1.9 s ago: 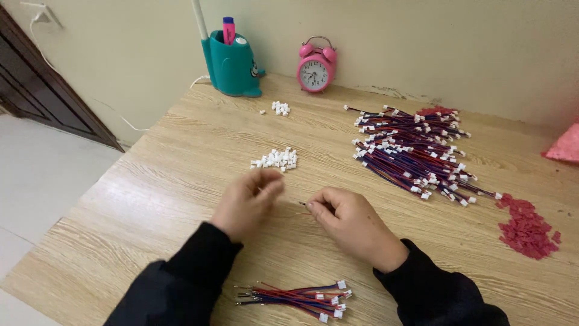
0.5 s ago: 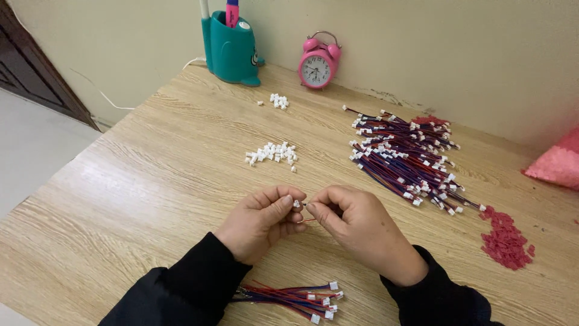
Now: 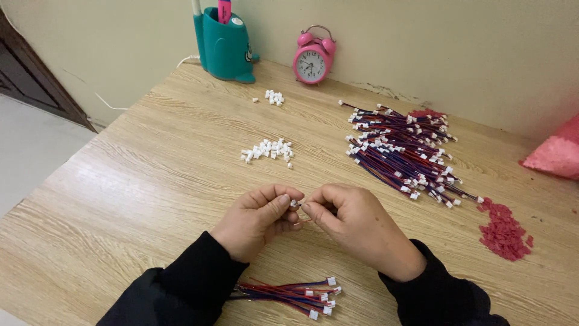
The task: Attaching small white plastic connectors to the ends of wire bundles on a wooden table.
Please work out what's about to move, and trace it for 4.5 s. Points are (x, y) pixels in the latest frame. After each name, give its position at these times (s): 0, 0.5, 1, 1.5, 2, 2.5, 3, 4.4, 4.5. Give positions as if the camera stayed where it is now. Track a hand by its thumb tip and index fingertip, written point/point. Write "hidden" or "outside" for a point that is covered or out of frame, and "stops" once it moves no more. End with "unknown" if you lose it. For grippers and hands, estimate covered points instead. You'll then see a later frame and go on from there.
red and blue wire lead: (306, 212) (306, 215) (306, 216) (306, 219) (306, 216) (303, 212) (302, 211) (296, 194) (296, 195)
small white plastic connector: (294, 204) (294, 206) (295, 208) (296, 212) (297, 209) (297, 204) (296, 204) (284, 193) (285, 194)
left hand: (287, 199)/(299, 198) (288, 202)/(300, 200) (289, 203)/(301, 202) (291, 205)/(300, 203) (293, 202)/(296, 193) (294, 201)/(295, 194) (291, 201)/(296, 201) (279, 187)/(284, 184) (280, 188)/(285, 183)
right hand: (306, 207)/(308, 217) (310, 208)/(315, 218) (308, 209)/(320, 218) (313, 214)/(312, 217) (312, 208)/(313, 217) (308, 203)/(307, 213) (305, 207)/(305, 213) (296, 202)/(297, 206) (300, 201)/(302, 201)

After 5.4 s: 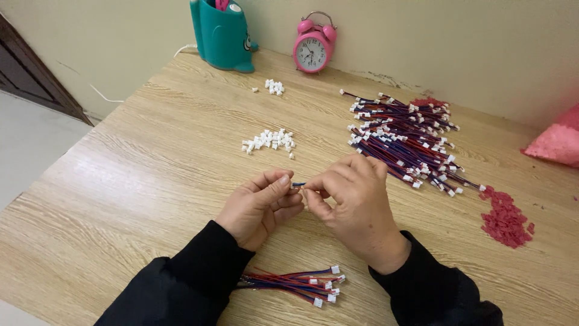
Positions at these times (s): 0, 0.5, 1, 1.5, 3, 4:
red and blue wire lead: (301, 186) (302, 187) (302, 190) (349, 183) hidden hidden
small white plastic connector: (290, 186) (292, 187) (296, 188) (332, 181) hidden hidden
bundle of red and blue wires: (289, 283) (289, 283) (289, 283) (289, 283) (286, 275) (267, 282)
red and blue wire lead: hidden hidden hidden hidden (316, 208) (368, 151)
left hand: (285, 179)/(290, 176) (287, 180)/(291, 177) (292, 183)/(294, 181) (302, 245)/(308, 219) (290, 247)/(291, 221) (256, 322)/(292, 279)
right hand: (308, 189)/(308, 193) (305, 190)/(309, 195) (302, 191)/(304, 194) (349, 177)/(350, 164) (356, 195)/(353, 180) (387, 159)/(387, 151)

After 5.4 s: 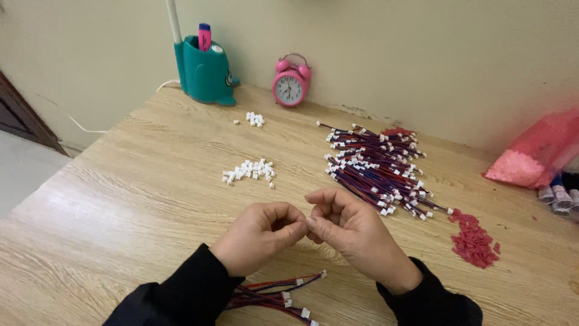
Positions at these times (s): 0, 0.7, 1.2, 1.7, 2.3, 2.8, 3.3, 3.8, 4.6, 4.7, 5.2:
red and blue wire lead: (308, 225) (303, 214) (300, 225) (303, 216) (302, 221) (306, 220) (306, 221) (305, 226) (301, 232) stops
left hand: (308, 225)/(310, 235) (284, 216)/(281, 226) (294, 223)/(293, 230) (293, 218)/(292, 216) (294, 221)/(291, 224) (257, 185)/(262, 181) (270, 187)/(267, 189) (279, 212)/(289, 212) (280, 224)/(291, 218) stops
right hand: (310, 221)/(308, 202) (330, 205)/(328, 189) (302, 226)/(303, 234) (311, 218)/(307, 221) (304, 225)/(298, 224) (308, 221)/(309, 225) (308, 220)/(307, 226) (307, 224)/(307, 229) (305, 230)/(303, 235) (305, 230)/(302, 237) (305, 233)/(307, 241)

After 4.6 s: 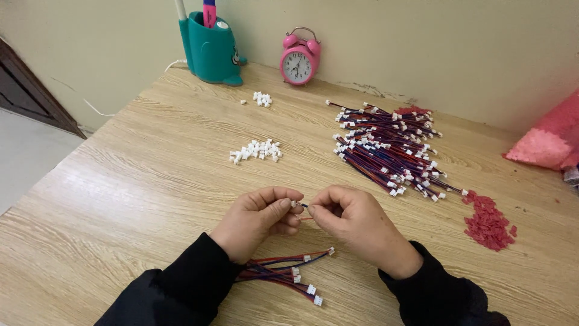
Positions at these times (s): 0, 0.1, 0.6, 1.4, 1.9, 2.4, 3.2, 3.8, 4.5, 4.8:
red and blue wire lead: (308, 211) (308, 212) (310, 213) (308, 218) (309, 215) (307, 214) (310, 204) (297, 200) stops
left hand: (288, 203)/(299, 198) (288, 202)/(299, 198) (288, 203)/(302, 200) (291, 207)/(301, 203) (294, 208)/(299, 205) (293, 203)/(299, 201) (285, 194)/(292, 192) (285, 197)/(286, 181) stops
right hand: (313, 208)/(310, 214) (312, 209)/(310, 216) (313, 211)/(314, 219) (310, 213)/(312, 216) (309, 214)/(311, 217) (309, 213)/(308, 218) (300, 205)/(296, 199) (304, 202)/(305, 203) (306, 202)/(309, 207) (307, 201)/(312, 208)

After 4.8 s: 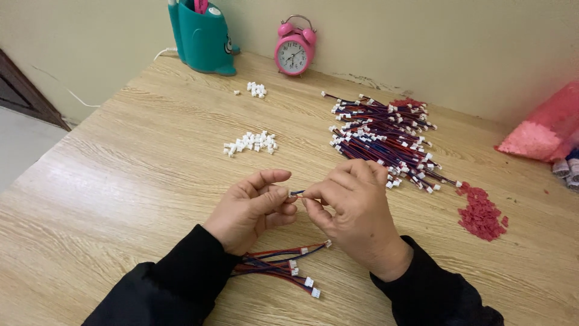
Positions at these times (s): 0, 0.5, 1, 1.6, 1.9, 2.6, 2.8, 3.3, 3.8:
bundle of red and blue wires: (271, 265) (271, 265) (271, 265) (271, 265) (271, 265) (278, 261) (277, 262) (274, 270) (281, 275)
red and blue wire lead: (300, 194) (306, 193) (308, 193) (303, 195) (323, 186) (358, 191) (352, 190) stops
small white plastic connector: (289, 193) (290, 194) (292, 194) (294, 195) (306, 183) (324, 183) stops
red and blue wire lead: hidden hidden hidden hidden hidden (297, 249) (295, 250) (333, 223) (332, 158)
left hand: (284, 193)/(286, 177) (283, 194)/(287, 177) (284, 194)/(288, 177) (290, 195)/(290, 179) (286, 189)/(289, 177) (288, 263)/(287, 247) (292, 264)/(285, 247) (274, 247)/(269, 249) (268, 205)/(269, 193)
right hand: (305, 195)/(310, 201) (306, 195)/(310, 201) (307, 196)/(312, 203) (302, 197)/(304, 202) (320, 190)/(315, 187) (347, 187)/(346, 185) (314, 252)/(310, 230) (360, 218)/(354, 219) (351, 165)/(348, 168)

